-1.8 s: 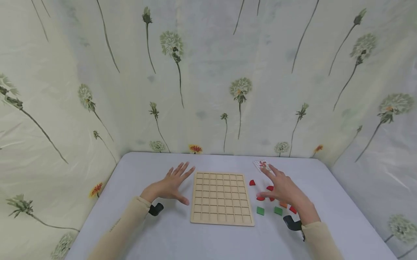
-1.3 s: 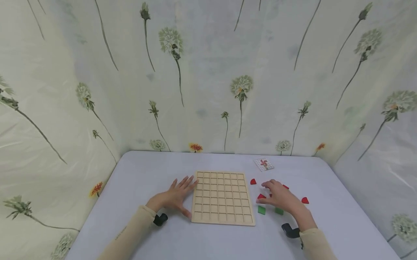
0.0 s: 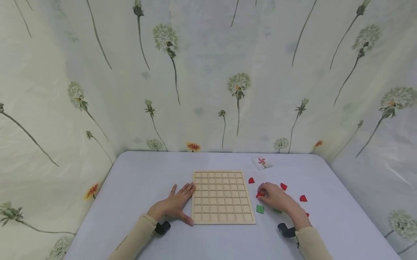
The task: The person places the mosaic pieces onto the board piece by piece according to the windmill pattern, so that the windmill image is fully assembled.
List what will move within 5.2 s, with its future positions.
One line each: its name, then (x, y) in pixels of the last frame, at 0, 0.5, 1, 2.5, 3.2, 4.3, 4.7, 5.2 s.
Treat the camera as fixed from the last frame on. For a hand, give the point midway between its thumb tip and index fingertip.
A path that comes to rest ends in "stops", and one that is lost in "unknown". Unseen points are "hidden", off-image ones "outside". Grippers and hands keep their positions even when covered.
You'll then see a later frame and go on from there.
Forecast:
red quarter-circle mosaic piece: (259, 195) (259, 195) (259, 194) (259, 195) (258, 195) (257, 193) (250, 188) (236, 182)

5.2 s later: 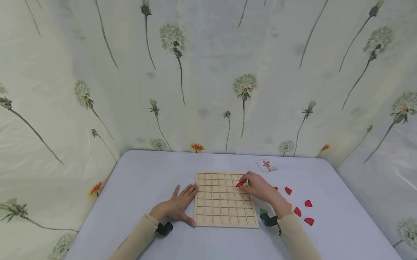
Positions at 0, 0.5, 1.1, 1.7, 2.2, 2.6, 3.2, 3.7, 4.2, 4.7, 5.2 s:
red quarter-circle mosaic piece: (240, 185) (228, 182) (224, 181) stops
right hand: (247, 183) (235, 181) (231, 179) (230, 180) (230, 180) (230, 180) (230, 180) (230, 180) (231, 180) (234, 177) (248, 174)

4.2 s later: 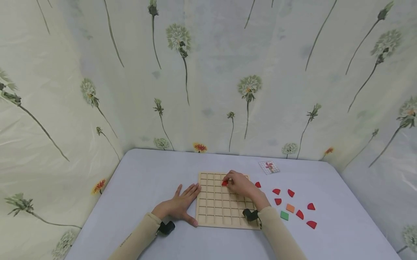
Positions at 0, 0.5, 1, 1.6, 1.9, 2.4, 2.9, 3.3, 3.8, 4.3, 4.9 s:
right hand: (233, 180) (236, 177) (251, 176) (265, 174) (265, 178) (263, 182) (265, 185) (266, 186) (265, 180) (267, 185) (268, 186)

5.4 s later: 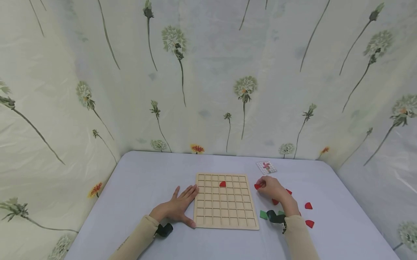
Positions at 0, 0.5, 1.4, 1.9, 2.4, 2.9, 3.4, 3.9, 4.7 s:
red quarter-circle mosaic piece: (257, 186) (257, 185) (240, 184) (228, 187) (223, 190) stops
right hand: (265, 186) (263, 184) (246, 182) (235, 186) (230, 189) stops

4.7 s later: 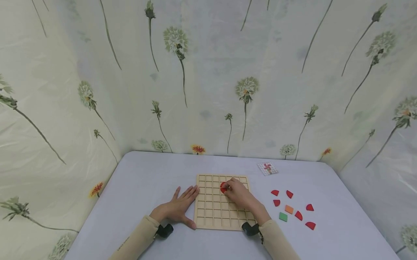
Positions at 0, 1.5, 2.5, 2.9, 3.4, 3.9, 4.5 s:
right hand: (231, 188) (264, 178) (281, 190) (281, 192) (280, 191) (278, 189) (276, 187)

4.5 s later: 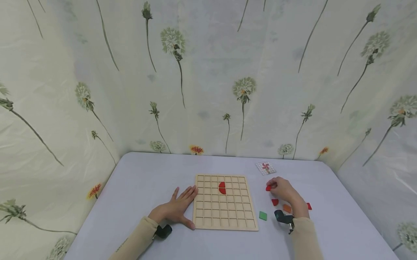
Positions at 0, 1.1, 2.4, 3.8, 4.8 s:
red quarter-circle mosaic piece: (269, 188) (255, 181) (231, 191) stops
right hand: (275, 187) (261, 180) (238, 188) (237, 189) (246, 184)

